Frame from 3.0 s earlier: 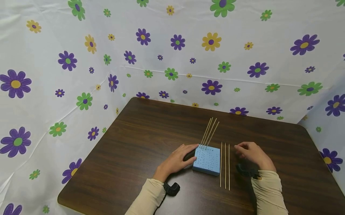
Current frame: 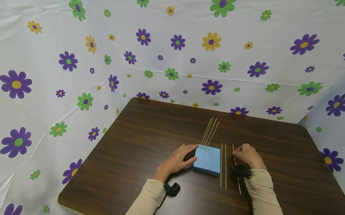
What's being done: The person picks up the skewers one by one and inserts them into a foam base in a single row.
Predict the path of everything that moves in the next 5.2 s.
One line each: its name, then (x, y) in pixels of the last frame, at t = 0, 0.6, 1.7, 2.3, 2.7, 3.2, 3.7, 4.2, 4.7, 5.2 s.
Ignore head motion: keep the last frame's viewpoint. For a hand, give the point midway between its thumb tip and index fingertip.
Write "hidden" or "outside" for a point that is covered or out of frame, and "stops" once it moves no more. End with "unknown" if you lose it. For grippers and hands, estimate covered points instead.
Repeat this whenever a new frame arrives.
wooden skewer: (237, 168) (233, 157) (228, 126) (221, 131) (218, 132) (215, 134) stops
right hand: (236, 156) (232, 145) (224, 135) (216, 142) (214, 143) (212, 145) (214, 145) (228, 145) (236, 149) (229, 153)

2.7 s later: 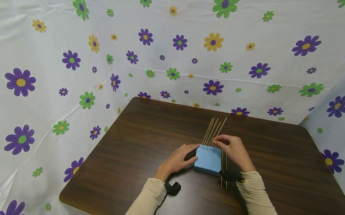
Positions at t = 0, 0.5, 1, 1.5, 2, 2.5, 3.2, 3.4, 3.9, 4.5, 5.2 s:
wooden skewer: (226, 165) (226, 165) (226, 165) (226, 165) (226, 165) (226, 165) (227, 166) (230, 167) (233, 168) (229, 166) (228, 157)
right hand: (215, 143) (213, 145) (215, 145) (229, 145) (236, 150) (229, 153) (230, 157) (231, 158) (232, 159) (233, 153) (227, 147)

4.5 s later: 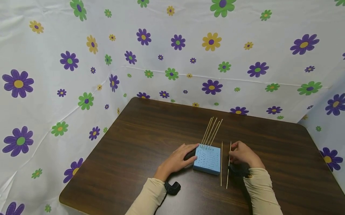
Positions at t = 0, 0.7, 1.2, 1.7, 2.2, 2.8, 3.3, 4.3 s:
wooden skewer: (229, 165) (227, 157) (235, 129) (223, 131) (220, 134) stops
right hand: (232, 152) (226, 146) (225, 138) (217, 141) (216, 142) (215, 144) (215, 145) (225, 148)

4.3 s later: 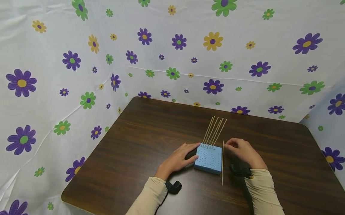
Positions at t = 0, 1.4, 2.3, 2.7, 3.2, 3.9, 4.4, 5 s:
wooden skewer: (223, 163) (223, 163) (229, 164) (227, 153) (225, 137) (230, 129) (226, 131) (222, 135)
right hand: (226, 148) (226, 155) (227, 154) (228, 149) (229, 137) (224, 138) (221, 141) (219, 143)

